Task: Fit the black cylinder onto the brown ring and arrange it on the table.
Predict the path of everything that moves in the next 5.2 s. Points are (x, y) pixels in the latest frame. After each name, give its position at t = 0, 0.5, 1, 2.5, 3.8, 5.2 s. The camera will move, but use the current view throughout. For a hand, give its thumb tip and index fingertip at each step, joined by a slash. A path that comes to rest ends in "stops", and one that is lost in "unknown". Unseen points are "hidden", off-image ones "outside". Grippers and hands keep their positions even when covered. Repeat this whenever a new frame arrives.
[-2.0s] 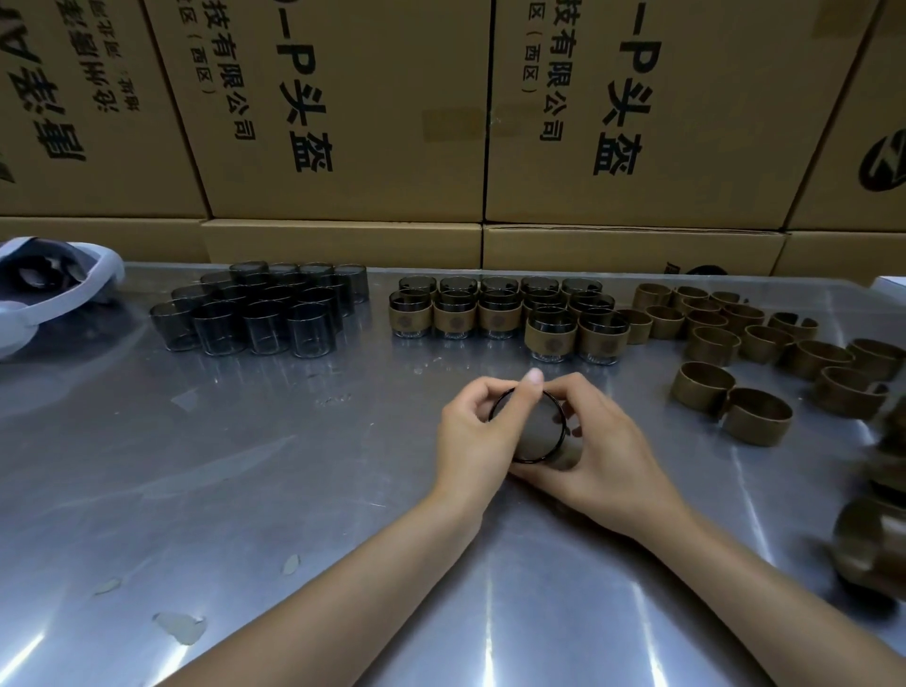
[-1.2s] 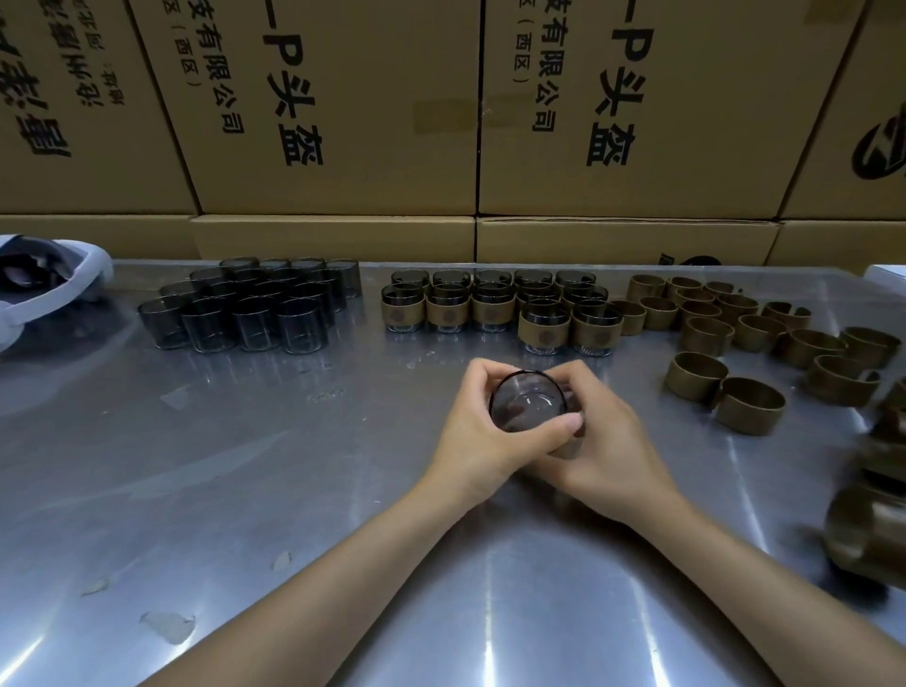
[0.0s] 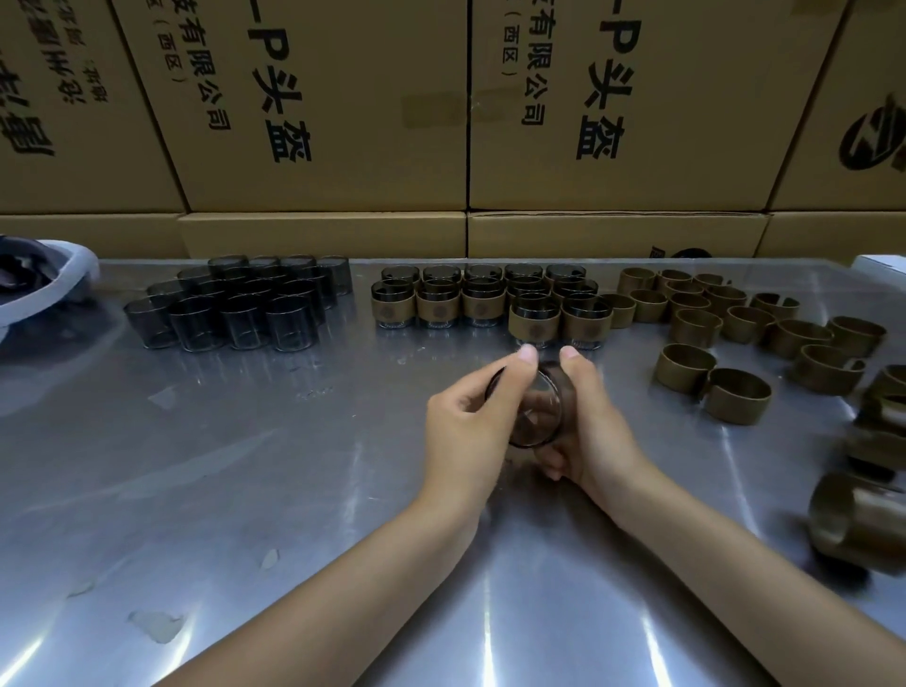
smoky black cylinder cup: (531, 407) (587, 386) (574, 384) (520, 391) (525, 406) (527, 411)
brown split ring: (684, 368) (684, 368) (684, 368) (684, 368) (684, 368) (613, 352)
left hand: (546, 357)/(554, 367) (588, 417)/(574, 345) (583, 409)/(566, 356) (513, 366)/(523, 373) (545, 419)/(514, 351) (515, 370)/(518, 348)
right hand: (557, 344)/(506, 413) (572, 361)/(536, 411) (567, 362)/(523, 420) (523, 418)/(527, 351) (519, 441)/(526, 375) (567, 358)/(609, 320)

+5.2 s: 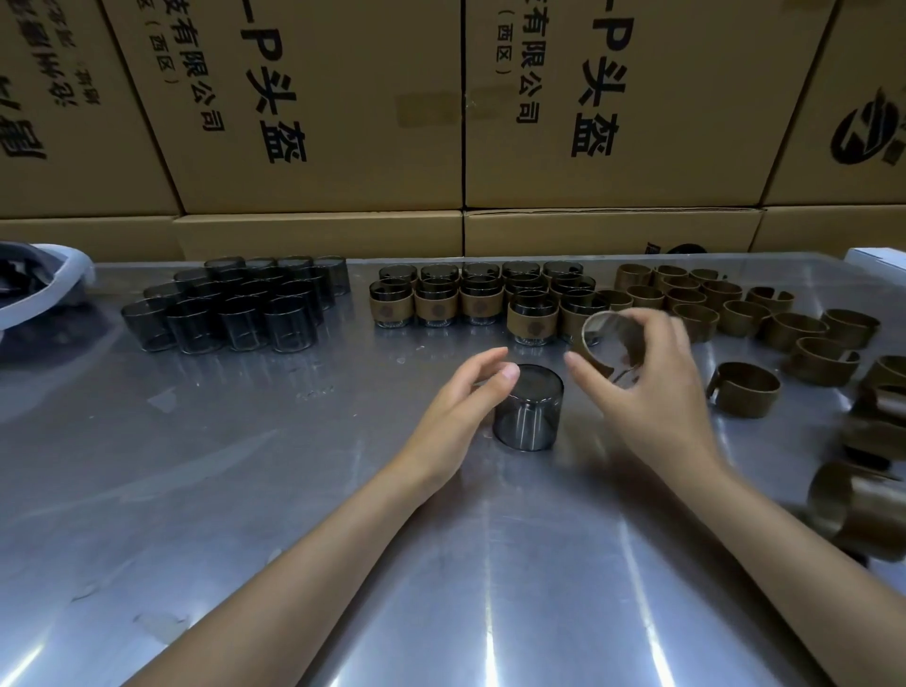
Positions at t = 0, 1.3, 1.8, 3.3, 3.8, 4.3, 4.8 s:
smoky black cylinder cup: (528, 407) (533, 407) (531, 411) (541, 382) (547, 440) (547, 437) (532, 411)
brown split ring: (613, 347) (537, 369) (534, 366) (542, 386) (544, 412) (548, 418) (532, 414)
left hand: (516, 366)/(518, 344) (525, 375)/(536, 374) (516, 364)/(538, 358) (520, 381)/(554, 383) (489, 336)/(517, 413) (494, 335)/(515, 416) (540, 404)/(527, 400)
right hand: (567, 354)/(608, 316) (553, 356)/(522, 351) (555, 365)/(525, 348) (589, 366)/(514, 373) (552, 344)/(515, 399) (598, 325)/(562, 415) (536, 365)/(535, 393)

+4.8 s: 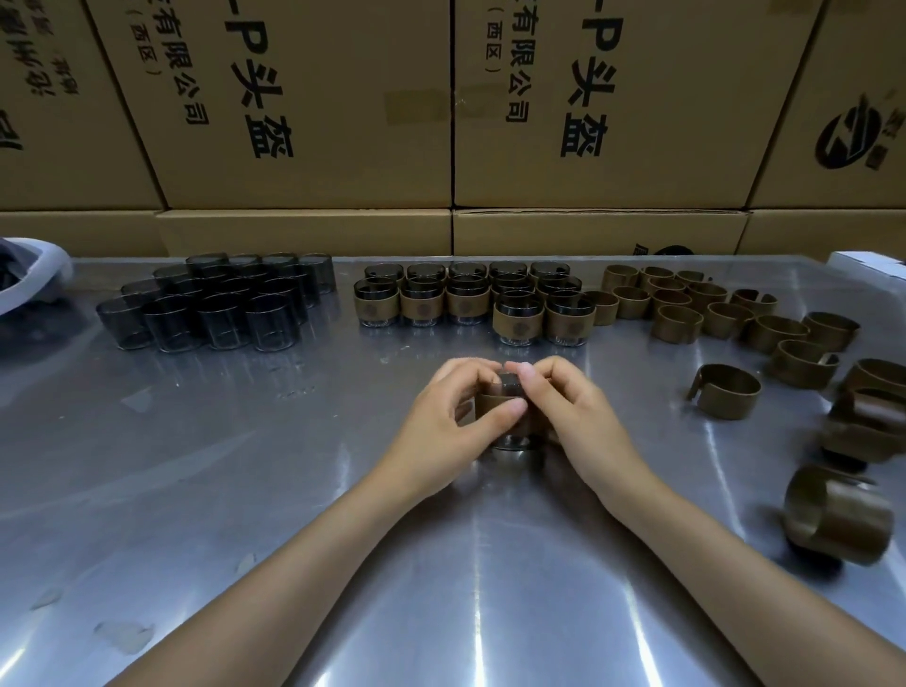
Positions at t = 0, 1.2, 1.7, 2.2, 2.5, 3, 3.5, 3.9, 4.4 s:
smoky black cylinder cup: (511, 414) (511, 404) (462, 328) (468, 319) stops
brown split ring: (511, 416) (511, 414) (462, 333) (468, 324) stops
smoky black cylinder cup: (272, 323) (272, 323) (272, 323) (272, 323) (272, 323) (272, 323) (273, 319) (437, 381) (523, 381)
left hand: (521, 406)/(508, 402) (516, 432)/(504, 345) (473, 341)/(438, 303) (480, 331)/(443, 301) (479, 331)/(442, 299) (413, 345)/(391, 313) (296, 333)/(283, 324) (452, 372)/(432, 399) (555, 405)/(519, 341)
right hand: (517, 367)/(516, 395) (487, 400)/(517, 351) (497, 390)/(526, 343) (495, 395)/(517, 351) (498, 394)/(517, 348) (503, 404)/(506, 372) (505, 404)/(500, 378) (485, 416)/(501, 372) (498, 419)/(520, 363)

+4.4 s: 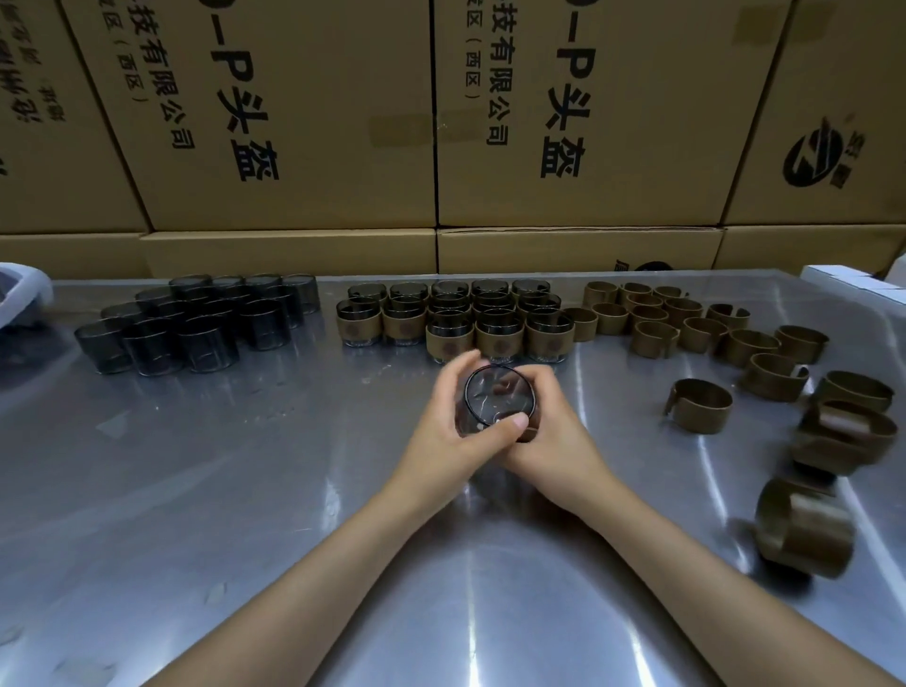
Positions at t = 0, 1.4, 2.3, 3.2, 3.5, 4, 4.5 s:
smoky black cylinder cup: (497, 401) (482, 417) (495, 391) (494, 396) (516, 395) (483, 429) (485, 388)
left hand: (530, 424)/(494, 360) (508, 406)/(472, 381) (443, 371)/(498, 377) (526, 413)/(502, 368) (505, 396)/(505, 363) (460, 364)/(475, 380) (489, 379)/(495, 375)
right hand: (475, 439)/(497, 382) (458, 456)/(478, 392) (463, 427)/(495, 358) (476, 437)/(485, 362) (491, 428)/(496, 379) (453, 473)/(457, 374) (486, 411)/(506, 345)

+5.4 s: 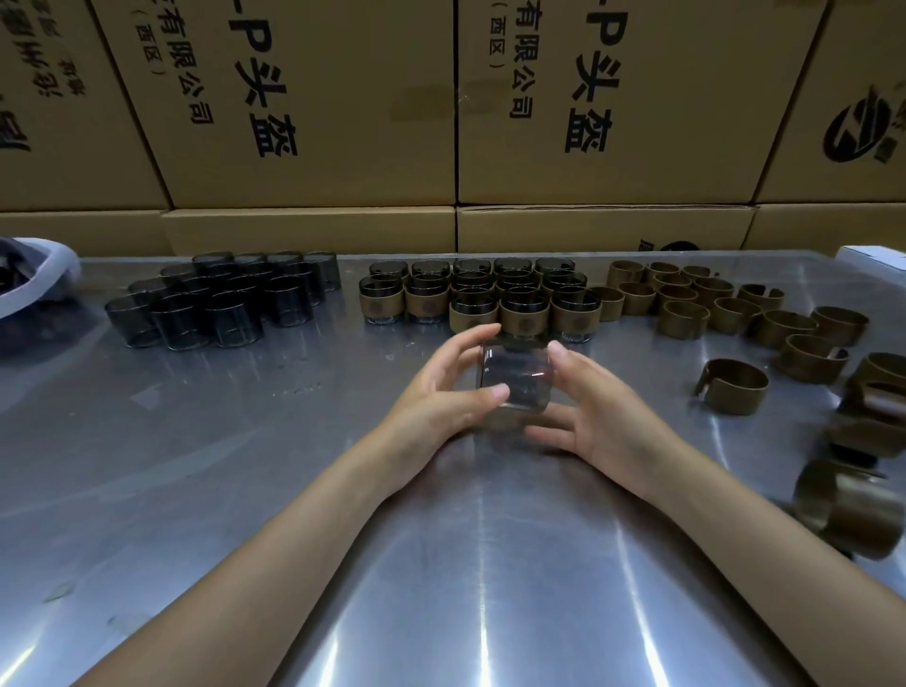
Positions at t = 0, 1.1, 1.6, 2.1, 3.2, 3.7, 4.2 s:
smoky black cylinder cup: (515, 375) (531, 368) (523, 392) stops
brown split ring: (732, 387) (732, 387) (732, 387) (732, 387) (596, 339) (525, 366) (525, 364)
left hand: (509, 394)/(505, 332) (531, 370)/(494, 343) (517, 407)/(493, 329) (473, 342)/(478, 326) (486, 341)/(499, 335) (515, 351)/(504, 361) (506, 353)/(503, 366)
right hand: (548, 350)/(514, 348) (553, 366)/(535, 339) (504, 424)/(534, 355) (632, 383)/(651, 342) (558, 357)/(597, 287) (514, 402)/(514, 322) (538, 365)/(525, 332)

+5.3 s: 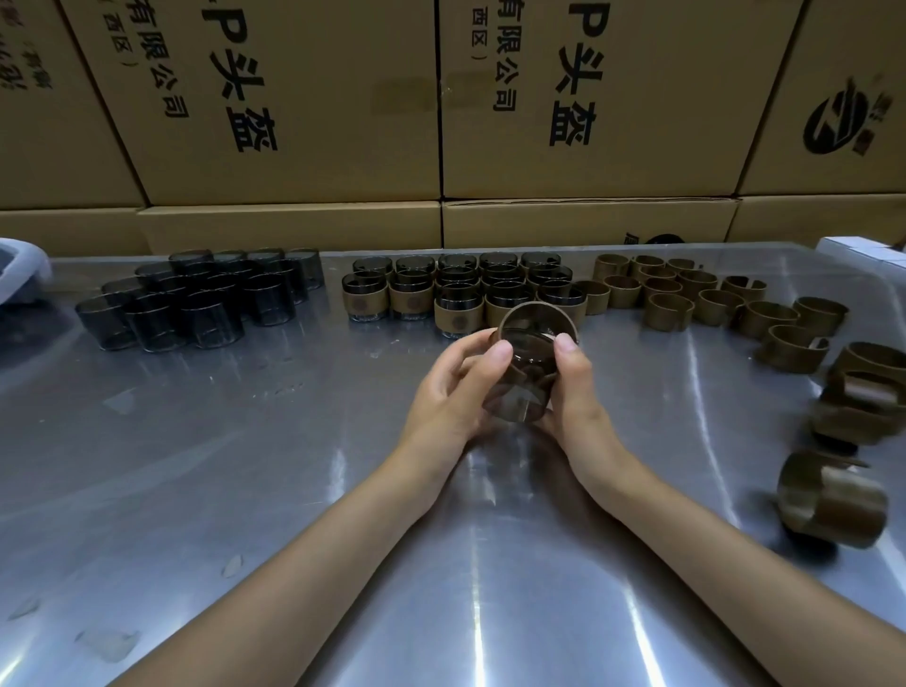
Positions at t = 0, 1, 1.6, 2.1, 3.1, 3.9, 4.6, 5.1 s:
smoky black cylinder cup: (522, 378) (514, 374) (514, 374) (511, 410) (529, 442) (431, 353) (410, 317) (411, 314)
brown split ring: (534, 340) (515, 354) (511, 370) (507, 399) (524, 418) (434, 360) (410, 321) (411, 318)
left hand: (511, 349)/(509, 336) (495, 351)/(460, 316) (500, 365)/(521, 370) (472, 327)/(518, 374) (487, 343)/(509, 404) (448, 369)/(430, 340) (420, 327)/(376, 289) (419, 321)/(381, 288)
right hand: (550, 335)/(507, 345) (535, 333)/(503, 341) (551, 358)/(492, 358) (550, 316)/(486, 367) (561, 322)/(548, 403) (563, 345)/(537, 373) (547, 351)/(526, 382) (538, 356)/(523, 386)

